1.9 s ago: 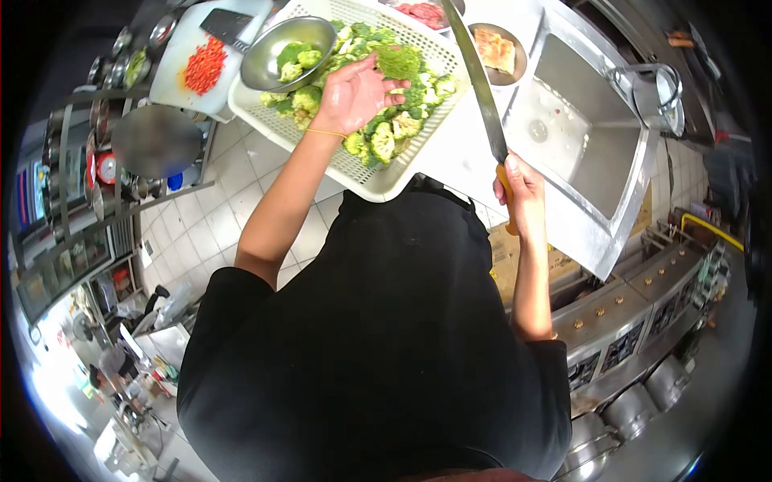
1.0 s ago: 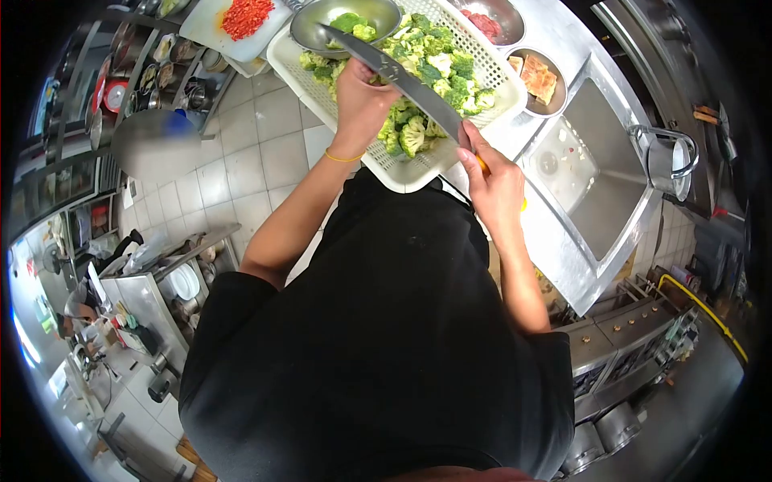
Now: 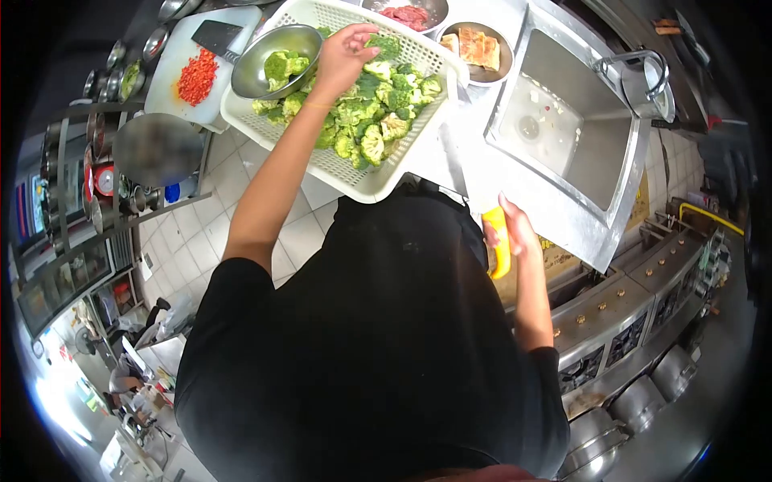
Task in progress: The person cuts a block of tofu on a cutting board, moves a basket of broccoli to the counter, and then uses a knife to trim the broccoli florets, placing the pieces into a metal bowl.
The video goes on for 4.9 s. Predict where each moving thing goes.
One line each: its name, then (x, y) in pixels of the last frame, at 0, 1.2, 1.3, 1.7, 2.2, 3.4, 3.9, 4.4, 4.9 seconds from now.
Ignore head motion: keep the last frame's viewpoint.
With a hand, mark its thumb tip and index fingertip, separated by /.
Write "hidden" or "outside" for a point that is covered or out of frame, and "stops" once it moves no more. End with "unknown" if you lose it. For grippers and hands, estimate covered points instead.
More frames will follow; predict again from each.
long knife with yellow handle: (470, 175) (341, 116) (352, 117) (404, 143) (324, 108) (503, 199) (465, 145) (391, 129) (370, 116)
broccoli floret: (384, 48) (329, 103) (324, 109) (282, 116) (292, 114) (276, 64) stops
broccoli floret: hidden hidden hidden hidden hidden (405, 96) (379, 83) (365, 102) (350, 123)
left hand: (375, 48)/(378, 29) (322, 110)/(312, 80) (327, 112)/(319, 80) (286, 132)/(272, 97) (301, 105)/(278, 88) (386, 86)/(410, 83) (376, 97)/(378, 71) (350, 111)/(341, 85) (367, 125)/(357, 103)
right hand: (499, 187)/(483, 210) (390, 154)/(391, 125) (401, 158)/(401, 131) (438, 183)/(439, 167) (388, 160)/(390, 128) (522, 227)/(504, 241) (477, 178)/(476, 164) (436, 178)/(442, 146) (422, 160)/(425, 131)

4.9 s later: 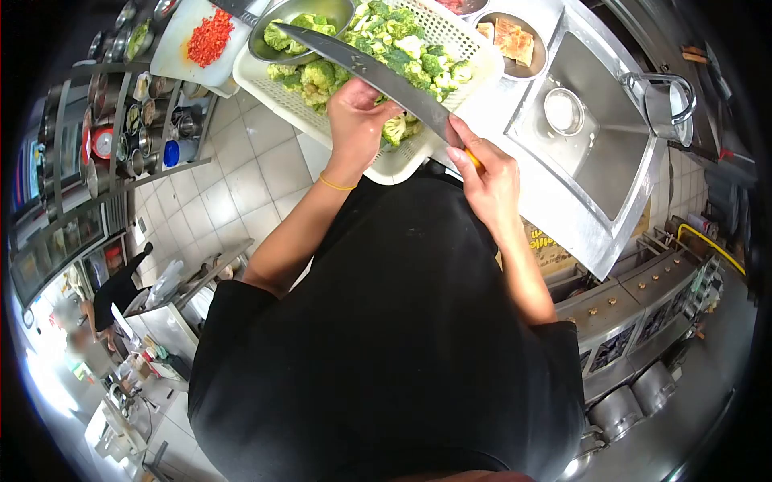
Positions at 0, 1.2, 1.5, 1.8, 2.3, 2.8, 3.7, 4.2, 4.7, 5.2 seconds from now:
long knife with yellow handle: (404, 94) (371, 91) (397, 91) (480, 102) (496, 116) (481, 114) (465, 114) (501, 144) (438, 83) (368, 81)
broccoli floret: (380, 99) (373, 91) (371, 89) (290, 26) (304, 27) (304, 27) hidden hidden hidden hidden
broccoli floret: hidden hidden hidden hidden (395, 56) (381, 48) (292, 23) (274, 10) stops
broccoli floret: hidden hidden hidden hidden hidden hidden hidden (443, 75) (387, 68) (331, 46)
left hand: (399, 103)/(392, 78) (364, 71)/(387, 70) (356, 68)/(363, 72) (304, 26)/(294, 9) (387, 76)/(396, 66) (380, 57)/(377, 42) (300, 35)/(298, 23) (429, 74)/(441, 56) (383, 72)/(392, 50) (346, 79)/(361, 66)
right hand: (453, 148)/(459, 119) (422, 140)/(424, 106) (446, 142)/(443, 119) (500, 150)/(493, 135) (512, 162)/(503, 147) (493, 151)/(490, 132) (492, 153)/(485, 153) (520, 176)/(505, 195) (468, 144)/(473, 117) (430, 140)/(431, 108)

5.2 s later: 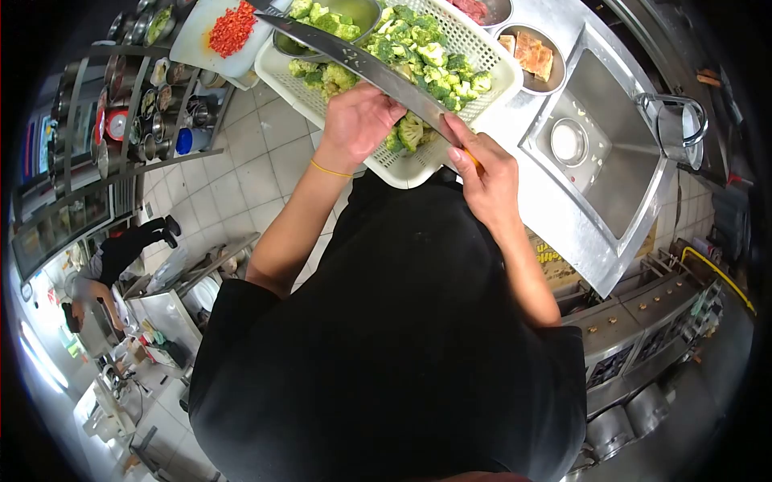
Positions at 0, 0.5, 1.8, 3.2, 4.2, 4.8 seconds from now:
long knife with yellow handle: (392, 84) (479, 148) (477, 112) (506, 133) (477, 121) (425, 102)
broccoli floret: (357, 46) (306, 28) hidden hidden hidden hidden
broccoli floret: (410, 131) (410, 131) (435, 94) (355, 8) stops
broccoli floret: hidden hidden hidden hidden (371, 76) (348, 55)
left hand: (370, 81)/(386, 69) (320, 38)/(311, 21) (406, 98)/(420, 78) (345, 51)/(351, 30) (370, 92)/(362, 58) (408, 98)/(410, 61)
right hand: (449, 148)/(452, 116) (503, 176)/(489, 191) (499, 170)/(489, 159) (523, 177)/(509, 183) (502, 176)/(498, 160) (468, 164)/(479, 131)

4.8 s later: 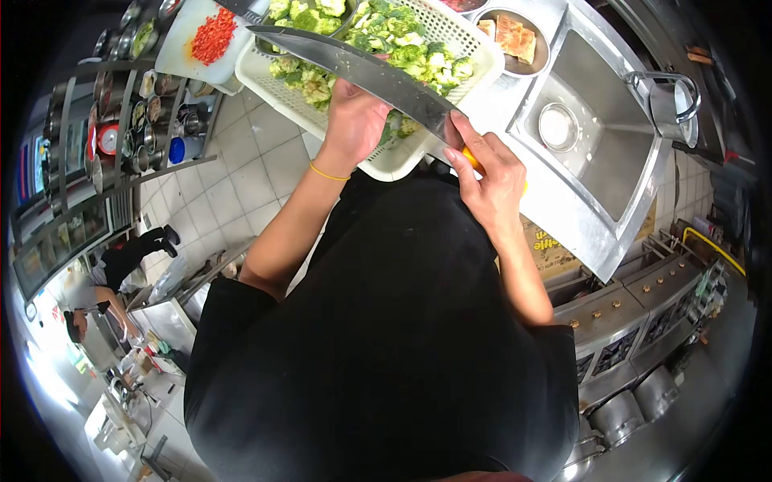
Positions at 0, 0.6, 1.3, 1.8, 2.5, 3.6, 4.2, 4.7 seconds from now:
long knife with yellow handle: (398, 90) (472, 102) (423, 88) (390, 80) (496, 124) (385, 91) (471, 140) (486, 155)
broccoli floret: (321, 52) (294, 34) hidden hidden hidden hidden hidden hidden
broccoli floret: hidden hidden (360, 69) (392, 64) (329, 57) hidden (281, 34) hidden
left hand: (381, 88)/(381, 51) (316, 64)/(317, 52) (333, 71)/(350, 60) (356, 67)/(371, 63) (317, 67)/(334, 36) (356, 88)/(370, 69) (289, 44)/(286, 16) (355, 120)/(355, 114)
right hand: (448, 151)/(457, 115) (489, 155)/(491, 139) (462, 152)/(469, 122) (457, 145)/(463, 114) (513, 160)/(500, 176) (451, 142)/(452, 108) (504, 164)/(489, 183) (519, 188)/(507, 204)

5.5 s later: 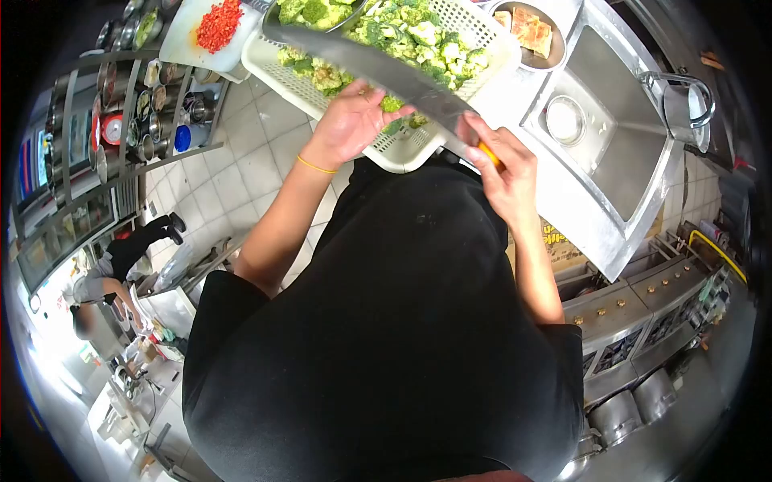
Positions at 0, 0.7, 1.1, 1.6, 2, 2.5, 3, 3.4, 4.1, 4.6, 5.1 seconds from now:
long knife with yellow handle: (413, 88) (380, 92) (386, 85) (390, 75) (452, 75) (486, 109) (403, 82) (381, 75) (486, 101) (483, 98) (380, 65)
broccoli floret: (392, 102) hidden hidden (363, 75) (291, 16) hidden hidden hidden hidden hidden hidden
left hand: (378, 80)/(395, 64) (370, 68)/(366, 56) (371, 70)/(367, 57) (362, 74)/(352, 56) (301, 26)/(287, 7) (388, 130)/(403, 112) (378, 66)/(392, 39) (379, 72)/(365, 46) (393, 101)/(391, 93) (373, 77)/(374, 64) (356, 50)/(365, 34)
right hand: (467, 148)/(472, 114) (436, 139)/(438, 108) (448, 133)/(450, 105) (454, 130)/(449, 108) (488, 126)/(477, 116) (507, 151)/(499, 139) (453, 142)/(463, 108) (438, 127)/(441, 95) (506, 145)/(500, 135) (505, 148)/(497, 133) (439, 119)/(443, 83)

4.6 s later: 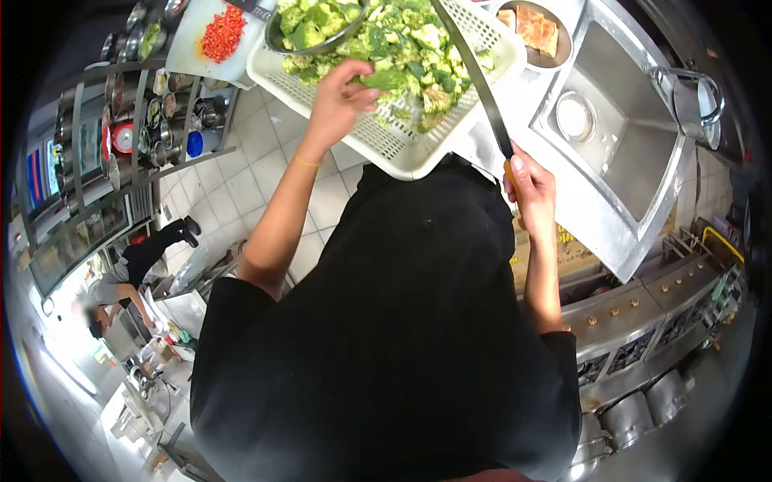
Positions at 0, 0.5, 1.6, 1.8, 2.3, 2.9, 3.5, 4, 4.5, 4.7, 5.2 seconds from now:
long knife with yellow handle: (489, 102) (381, 76) (355, 91) (342, 97) (343, 96) (354, 89) (371, 92) (479, 102) (502, 161) (529, 175) (500, 91)
broccoli floret: (386, 81) hidden (377, 59) (379, 63) (367, 63) hidden hidden (336, 76) hidden hidden hidden
left hand: (377, 85)/(377, 72) (356, 61)/(364, 44) (333, 60)/(364, 52) (332, 64)/(368, 58) (330, 63)/(358, 56) (345, 66)/(355, 64) (343, 80)/(342, 58) (313, 76)/(308, 60) (324, 39)/(325, 29) (378, 89)/(393, 73) (372, 76)/(383, 57)
right hand: (512, 153)/(504, 138) (442, 127)/(445, 91) (437, 136)/(435, 95) (426, 136)/(420, 93) (427, 138)/(423, 94) (437, 139)/(433, 93) (458, 147)/(454, 108) (502, 137)/(502, 114) (533, 182)/(517, 200) (554, 199)/(539, 215) (507, 164)/(519, 134)

